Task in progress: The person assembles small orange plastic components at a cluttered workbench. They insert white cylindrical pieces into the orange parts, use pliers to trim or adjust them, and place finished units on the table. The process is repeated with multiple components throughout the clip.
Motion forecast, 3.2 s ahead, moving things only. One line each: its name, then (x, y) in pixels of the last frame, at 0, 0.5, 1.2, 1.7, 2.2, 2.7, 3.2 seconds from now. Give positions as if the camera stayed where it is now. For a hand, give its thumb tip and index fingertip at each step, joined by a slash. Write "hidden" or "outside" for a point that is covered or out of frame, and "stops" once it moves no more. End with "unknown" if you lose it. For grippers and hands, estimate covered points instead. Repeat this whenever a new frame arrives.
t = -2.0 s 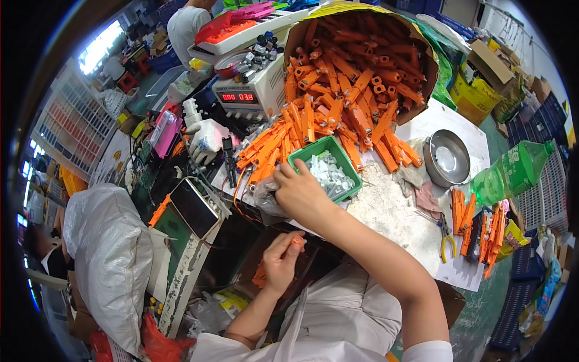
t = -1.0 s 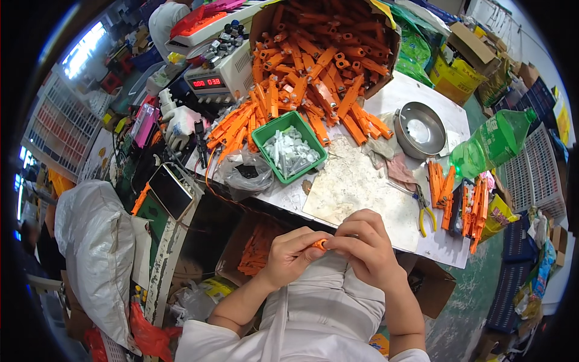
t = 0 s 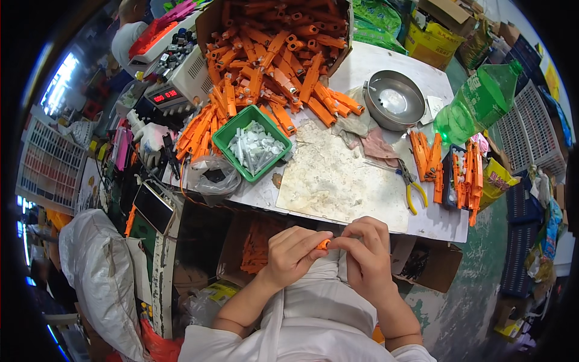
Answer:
orange plastic tube housing: (323, 244) (324, 244) (313, 235) (321, 236) (323, 240) (330, 257) (328, 225)
left hand: (330, 253)/(328, 234) (330, 251)/(330, 233) (318, 240)/(319, 225) (325, 241)/(327, 227) (330, 246)/(330, 231) (333, 262)/(336, 252) (331, 228)/(335, 220)
right hand: (349, 250)/(337, 243) (349, 251)/(338, 243) (364, 208)/(366, 198) (336, 234)/(337, 226) (331, 242)/(334, 236) (344, 259)/(340, 256) (403, 194)/(415, 193)

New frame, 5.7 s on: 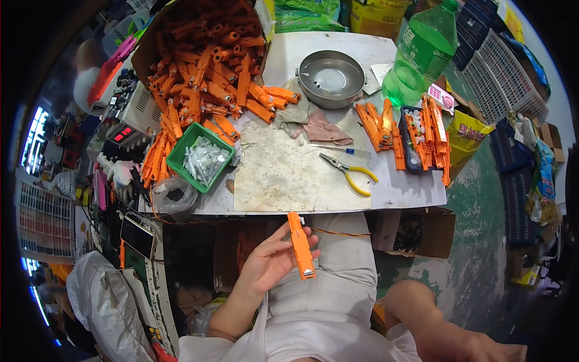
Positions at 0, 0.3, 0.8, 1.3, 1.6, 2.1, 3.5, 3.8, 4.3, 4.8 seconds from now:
orange plastic tube housing: (300, 245) (311, 241) (315, 237) (313, 198) (305, 190) (345, 114) (344, 115) (355, 96) (361, 92) (363, 98)
twisted orange test lead with yellow plug: (344, 233) (344, 233) (354, 230) (328, 257) (337, 242) (349, 222) (346, 225) (332, 209) (335, 205) (342, 207)
left hand: (288, 240)/(301, 219) (303, 242)/(319, 226) (309, 243)/(318, 223) (322, 214)/(312, 183) (314, 203)/(300, 175) (292, 169)/(278, 150) (293, 173)/(296, 167) stops

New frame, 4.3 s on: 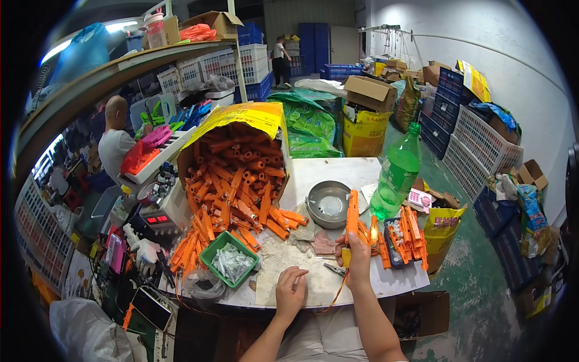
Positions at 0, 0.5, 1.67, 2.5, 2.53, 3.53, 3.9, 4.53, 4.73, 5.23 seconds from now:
orange plastic tube housing: (353, 215) (354, 220) (330, 245) (340, 234) (339, 234) (343, 234) (322, 250) hidden hidden hidden
twisted orange test lead with yellow plug: (337, 294) (343, 295) (338, 309) (348, 309) (348, 309) (347, 310) (326, 315) (308, 330) (300, 330) (314, 321)
left hand: (303, 277)/(305, 273) (302, 277)/(304, 273) (336, 255)/(331, 241) (298, 269)/(280, 252) (297, 269)/(281, 253) (302, 270)/(296, 257) (305, 269)/(298, 252) (238, 300)/(238, 285) (218, 227)/(224, 213) (242, 213)/(240, 209)
right hand: (352, 232)/(337, 242) (353, 235)/(339, 246) (328, 271)/(339, 270) (338, 251)/(348, 257) (338, 252)/(348, 257) (338, 252)/(348, 257) (320, 275)/(324, 274) (320, 329)/(328, 330) (314, 332)/(324, 331) (309, 308)/(322, 302)

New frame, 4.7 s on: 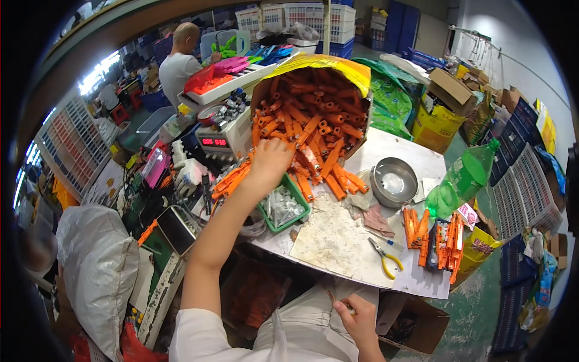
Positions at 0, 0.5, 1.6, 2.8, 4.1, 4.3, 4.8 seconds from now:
orange plastic tube housing: hidden (320, 178) (362, 247) (393, 214) (353, 229) (252, 288) hidden
twisted orange test lead with yellow plug: (331, 297) (341, 293) hidden (366, 295) (359, 292) (354, 295) (339, 301)
left hand: (279, 167)/(289, 155) (316, 159)/(314, 155) (366, 264)/(360, 235) (342, 249)/(347, 241) (351, 254)/(356, 245) (349, 244)/(353, 230) (278, 156)/(272, 153)
right hand: (336, 303)/(344, 305) (342, 277)/(355, 276) (353, 272)/(364, 274) (385, 231)/(390, 240) (351, 251)/(355, 253) (292, 296)/(303, 286) (336, 279)/(340, 281)

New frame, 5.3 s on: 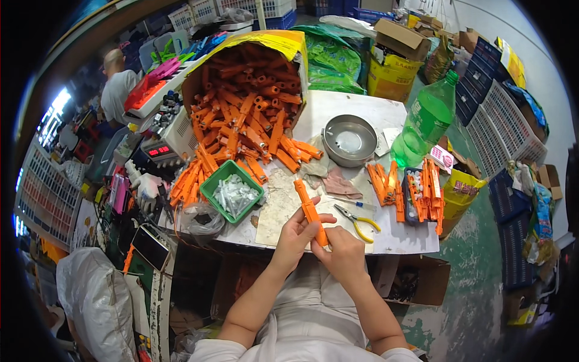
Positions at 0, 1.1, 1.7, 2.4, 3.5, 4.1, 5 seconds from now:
orange plastic tube housing: (310, 213) (323, 211) (314, 261) (312, 269) (312, 273) (313, 276) (312, 270)
twisted orange test lead with yellow plug: hidden (330, 267) (347, 274) stops
thin metal tool with blue band: (348, 201) (348, 201) (348, 201) (338, 252) (336, 278) (341, 279) (333, 289)
left hand: (317, 220)/(319, 200) (330, 221)/(324, 200) (316, 265)/(319, 246) (314, 275)/(321, 255) (316, 282)/(322, 258) (317, 286)/(324, 262) (314, 277)/(320, 256)
right hand: (313, 240)/(324, 236) (322, 241)/(331, 237) (371, 214)/(374, 207) (351, 259)/(351, 256) (349, 284)/(345, 280) (353, 285)/(347, 285) (348, 298)/(339, 292)

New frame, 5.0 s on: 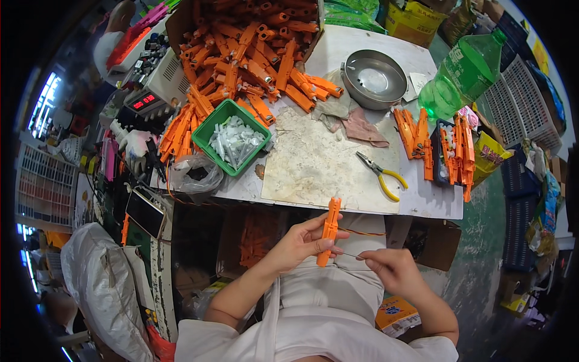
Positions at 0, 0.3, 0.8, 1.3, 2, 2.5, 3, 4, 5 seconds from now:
orange plastic tube housing: (329, 232) (327, 228) (333, 223) (311, 208) (311, 210) (309, 215) (309, 214) (303, 212) (321, 219)
thin metal tool with blue band: (354, 256) (364, 236) (379, 202) (347, 211) (349, 219) (348, 225) (340, 228) (340, 226) (347, 227)
left hand: (333, 241)/(338, 213) (333, 236)/(341, 217) (332, 235)/(335, 207) (306, 220)/(308, 196) (305, 216)/(312, 196) (299, 219)/(309, 202) (300, 219)/(309, 201) (297, 222)/(301, 199) (327, 229)/(320, 198)
right hand: (369, 266)/(359, 258) (376, 253)/(376, 238) (366, 208)/(357, 210) (362, 228)/(360, 214) (366, 234)/(361, 222) (356, 237)/(355, 224) (354, 245)/(352, 232) (349, 240)/(343, 229) (365, 238)/(358, 227)

